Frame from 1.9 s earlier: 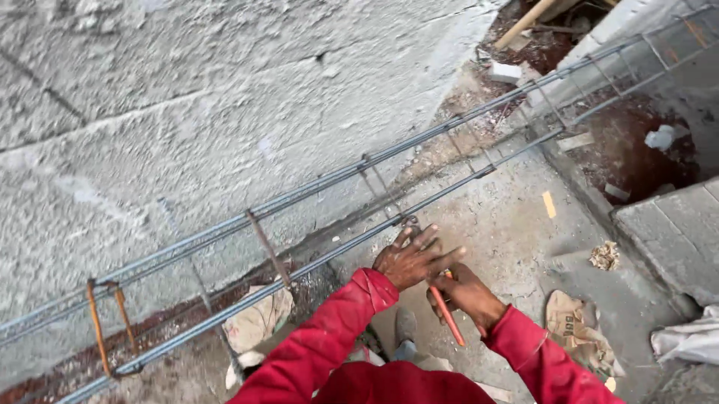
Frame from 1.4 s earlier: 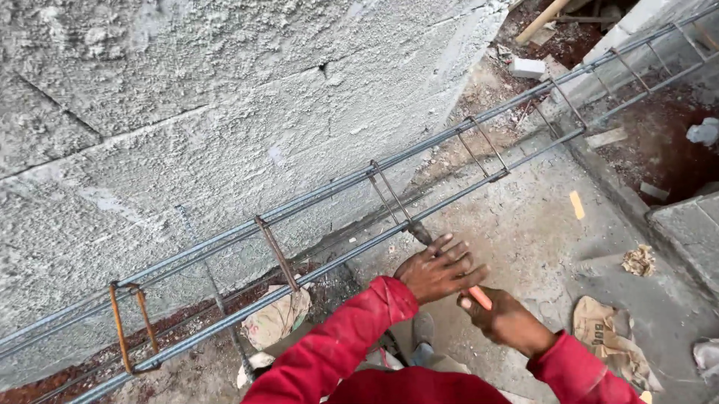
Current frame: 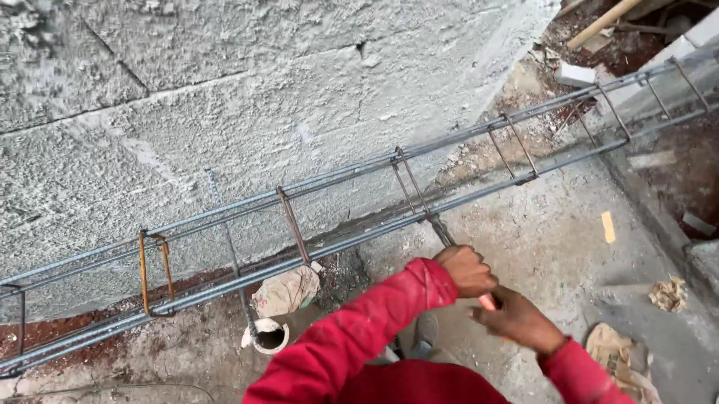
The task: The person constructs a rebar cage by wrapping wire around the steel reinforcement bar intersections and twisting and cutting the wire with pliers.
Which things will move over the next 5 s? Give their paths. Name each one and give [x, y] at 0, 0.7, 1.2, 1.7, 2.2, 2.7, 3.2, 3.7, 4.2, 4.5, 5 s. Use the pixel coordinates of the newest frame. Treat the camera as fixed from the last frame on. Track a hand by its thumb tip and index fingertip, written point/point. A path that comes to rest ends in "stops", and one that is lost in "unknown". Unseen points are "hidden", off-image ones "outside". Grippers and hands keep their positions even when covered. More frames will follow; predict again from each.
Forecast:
orange-handled pliers: [458, 258] [528, 186] [470, 218] [427, 210] stops
thin tie wire: hidden hidden hidden hidden hidden hidden hidden hidden [385, 401] [340, 374] [286, 341]
left hand: [481, 293]/[477, 285] [359, 302]/[361, 273] [237, 176]/[229, 181] [182, 228]/[184, 225] [176, 280]/[179, 267] outside outside outside outside outside outside
right hand: [471, 313]/[473, 314] [511, 211]/[523, 170] [461, 259]/[465, 248] [469, 336]/[476, 328] [500, 379]/[497, 369] outside [433, 351]/[418, 361] outside [405, 364]/[404, 357] [423, 291]/[425, 284] outside

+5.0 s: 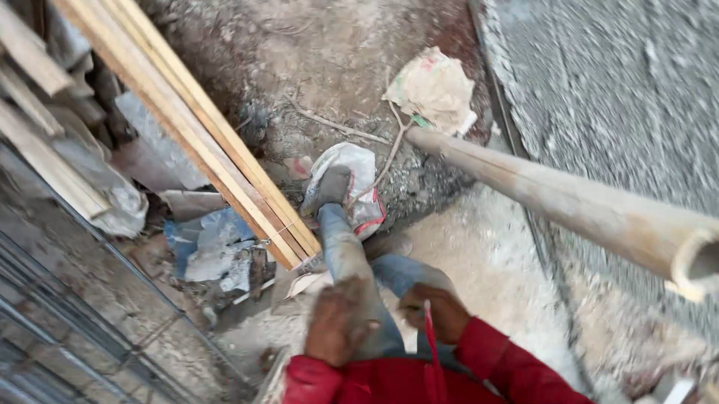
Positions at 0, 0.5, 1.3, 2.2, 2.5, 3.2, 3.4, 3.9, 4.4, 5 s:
thin tie wire: [445, 193] [441, 136] [370, 267] [457, 148] [589, 206] [589, 247] [583, 246] [592, 247] outside [415, 4]
left hand: [367, 327]/[357, 297] [366, 308]/[362, 298] [366, 275]/[361, 248] [507, 126]/[511, 133] [536, 214]/[533, 220] [582, 271]/[564, 266] [574, 275]/[558, 267] [581, 276]/[579, 265] outside unknown
right hand: [409, 318]/[405, 308] [436, 117]/[433, 119] [388, 272]/[382, 264] [566, 235]/[571, 196] [692, 216]/[691, 180] [623, 252]/[625, 236] [616, 260]/[616, 237] [618, 244]/[613, 233] outside [438, 246]/[435, 225]

